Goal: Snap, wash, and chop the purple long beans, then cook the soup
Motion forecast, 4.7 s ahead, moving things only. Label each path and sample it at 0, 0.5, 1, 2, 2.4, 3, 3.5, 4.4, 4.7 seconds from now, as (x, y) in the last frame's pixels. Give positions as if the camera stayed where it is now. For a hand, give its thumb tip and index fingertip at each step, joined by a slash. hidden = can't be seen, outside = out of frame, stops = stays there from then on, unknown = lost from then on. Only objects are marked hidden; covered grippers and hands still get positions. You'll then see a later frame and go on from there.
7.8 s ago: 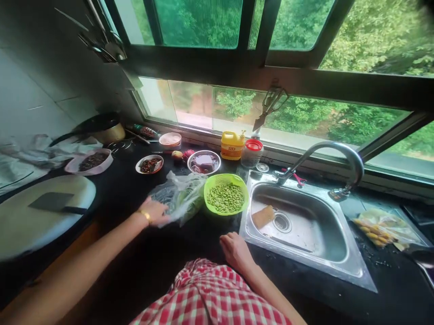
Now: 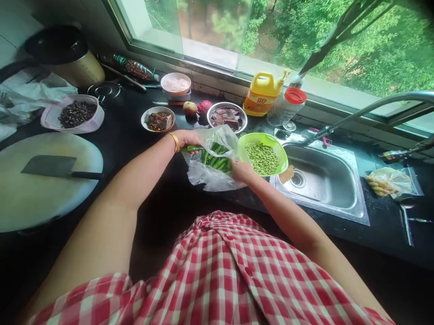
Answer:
clear plastic bag of green peppers: (214, 162) (216, 165) (213, 169) (202, 161) (204, 161) (206, 162) (211, 173) (208, 172) (209, 166)
bunch of green chili peppers: (195, 148) (160, 168) (173, 150) (170, 152) stops
left hand: (206, 148)/(205, 149) (155, 182)/(161, 167) (173, 155)/(165, 150) (206, 162)/(207, 166) (221, 166)/(218, 166) (206, 163)/(203, 164) (218, 208)/(218, 205) (211, 188)/(212, 188) (201, 172)/(202, 170)
right hand: (233, 169)/(231, 160) (237, 141)/(238, 116) (242, 146)/(240, 119) (239, 143)/(231, 122) (241, 152)/(233, 129) (248, 154)/(243, 130) (254, 161)/(248, 140) (251, 163)/(245, 142) (237, 142)/(233, 118)

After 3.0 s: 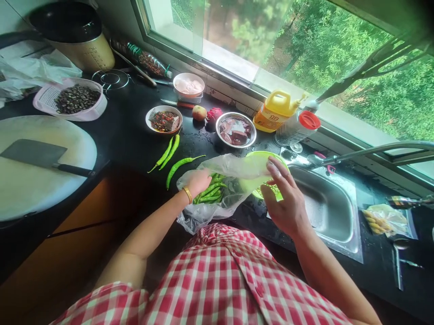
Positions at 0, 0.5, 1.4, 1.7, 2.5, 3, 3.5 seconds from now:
clear plastic bag of green peppers: (217, 189) (216, 192) (217, 199) (220, 196) (226, 204) (214, 209) (211, 207)
single green chili pepper: hidden hidden hidden hidden hidden (172, 196) (167, 167)
left hand: (210, 177)/(206, 175) (216, 228)/(215, 224) (211, 205)/(212, 204) (203, 186)/(204, 183) (207, 184)/(205, 181) (151, 199)/(155, 198) (171, 178)/(165, 165)
right hand: (266, 188)/(267, 164) (269, 195)/(269, 173) (266, 198)/(264, 175) (257, 175)/(257, 149) (259, 186)/(255, 162) (266, 185)/(265, 161) (268, 186)/(261, 179)

